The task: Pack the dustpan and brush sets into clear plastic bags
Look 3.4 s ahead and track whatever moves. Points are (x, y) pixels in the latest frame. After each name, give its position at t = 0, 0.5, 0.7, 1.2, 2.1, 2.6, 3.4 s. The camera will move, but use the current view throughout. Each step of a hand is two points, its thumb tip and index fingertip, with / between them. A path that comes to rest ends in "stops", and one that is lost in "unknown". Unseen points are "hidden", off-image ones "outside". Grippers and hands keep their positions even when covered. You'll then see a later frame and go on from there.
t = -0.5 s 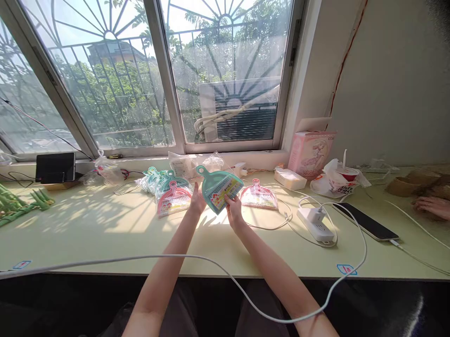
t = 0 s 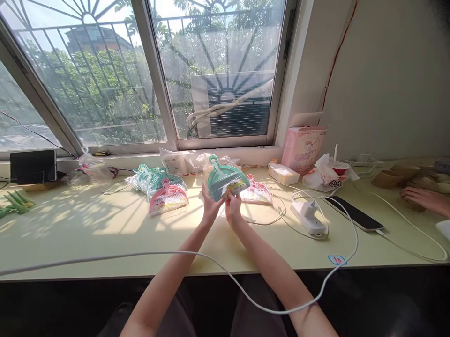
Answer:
green dustpan and brush set: (226, 180) (226, 180) (231, 179) (236, 178) (220, 182) stops
clear plastic bag: (224, 178) (226, 178) (230, 178) (236, 178) (220, 182) stops
right hand: (227, 190)/(231, 186) (227, 188)/(231, 184) (233, 184)/(235, 182) (237, 183)/(237, 181) (225, 191)/(226, 189) stops

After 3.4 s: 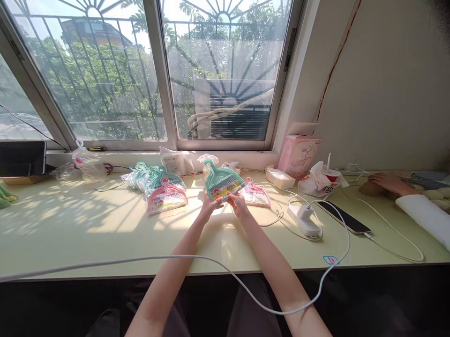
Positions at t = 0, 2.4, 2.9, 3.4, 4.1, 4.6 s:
green dustpan and brush set: (223, 183) (217, 195) (220, 194) (219, 186) (163, 196) (167, 191)
clear plastic bag: (223, 183) (217, 195) (220, 194) (219, 186) (163, 196) (167, 191)
left hand: (225, 196)/(219, 189) (216, 206)/(213, 200) (216, 204)/(215, 199) (211, 192)/(206, 188) (153, 215)/(148, 217) (159, 205)/(153, 205)
right hand: (225, 192)/(229, 190) (231, 190)/(231, 192) (230, 195)/(232, 195) (230, 195)/(229, 191) (182, 204)/(182, 200) (186, 195)/(187, 192)

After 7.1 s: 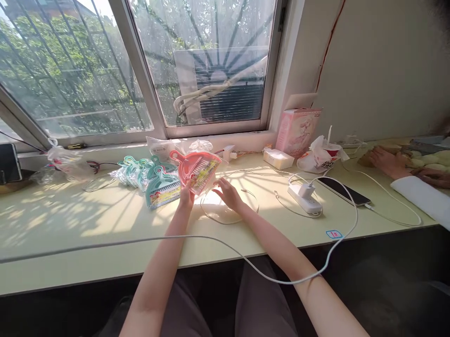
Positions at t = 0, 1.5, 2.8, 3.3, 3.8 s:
pink dustpan: (198, 169) (207, 174) (217, 175) (217, 170) (198, 168)
pink hand brush: (196, 168) (206, 172) (215, 173) (216, 167) (195, 165)
colorful label card: (204, 175) (212, 180) (222, 179) (222, 176) hidden
clear plastic bag: (199, 171) (209, 176) hidden (94, 218) (94, 218)
right hand: (214, 189)/(210, 187) (214, 184)/(217, 192) (228, 178)/(230, 176) (235, 172)/(233, 176) unknown

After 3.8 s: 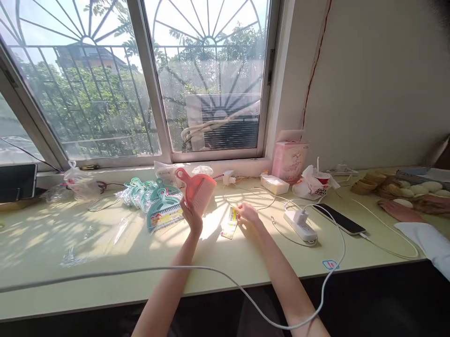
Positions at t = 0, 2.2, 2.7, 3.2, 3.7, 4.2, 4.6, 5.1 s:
pink dustpan: (199, 192) (210, 221) (214, 221) (207, 199) (219, 211) (221, 213) (223, 214) (223, 210)
pink hand brush: (197, 189) (246, 222) (247, 219) (237, 207) (223, 206) stops
left hand: (188, 199)/(185, 195) (199, 204)/(197, 213) (201, 210)/(201, 213) (189, 199)/(194, 192) (213, 206)/(213, 199) stops

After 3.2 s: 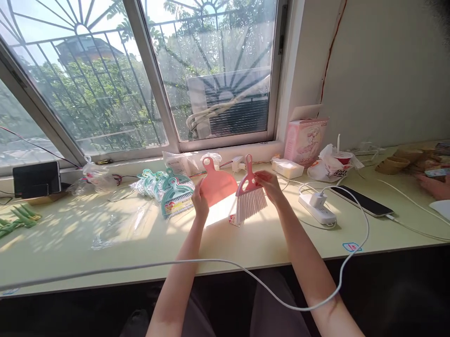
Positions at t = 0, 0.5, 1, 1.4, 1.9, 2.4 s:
pink dustpan: (217, 185) (230, 196) (233, 198) stops
pink hand brush: (250, 192) (235, 191) stops
left hand: (200, 186)/(204, 179) (225, 191)/(224, 185) (225, 189)/(227, 187) (226, 190)/(228, 187) stops
right hand: (252, 177)/(252, 175) (237, 179)/(242, 181) (234, 184)/(235, 184) stops

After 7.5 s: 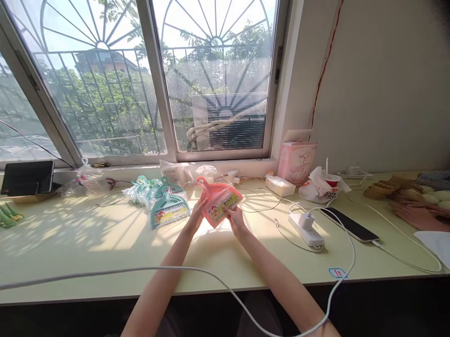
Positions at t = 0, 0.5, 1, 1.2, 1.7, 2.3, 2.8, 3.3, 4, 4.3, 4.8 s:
pink dustpan: (220, 201) (225, 195) (226, 195) (225, 197) (221, 199) (229, 196) (233, 195) (225, 196) (223, 196) stops
pink hand brush: (219, 198) (225, 194) (225, 193) (225, 195) (221, 197) (228, 195) (232, 194) (225, 195) stops
colorful label card: (224, 207) (232, 203) (231, 203) (230, 204) (229, 204) (235, 204) (235, 204) (229, 204) stops
clear plastic bag: (217, 198) (225, 195) (226, 195) (225, 197) (221, 199) (229, 196) (233, 195) (225, 196) (223, 196) stops
left hand: (208, 197)/(212, 192) (220, 208)/(214, 196) (218, 207)/(206, 197) (214, 211)/(218, 210) (218, 212)/(223, 207) (219, 213)/(224, 206) (224, 215)/(223, 213) (225, 211)/(222, 202) stops
right hand: (223, 205)/(227, 203) (227, 203)/(232, 202) (228, 204)/(230, 202) (227, 204)/(230, 204) (221, 207)/(225, 208) (230, 204)/(235, 204) (234, 204)/(239, 203) (226, 204)/(231, 204) (226, 204)/(229, 203) (229, 203)/(230, 202) (224, 205)/(227, 202)

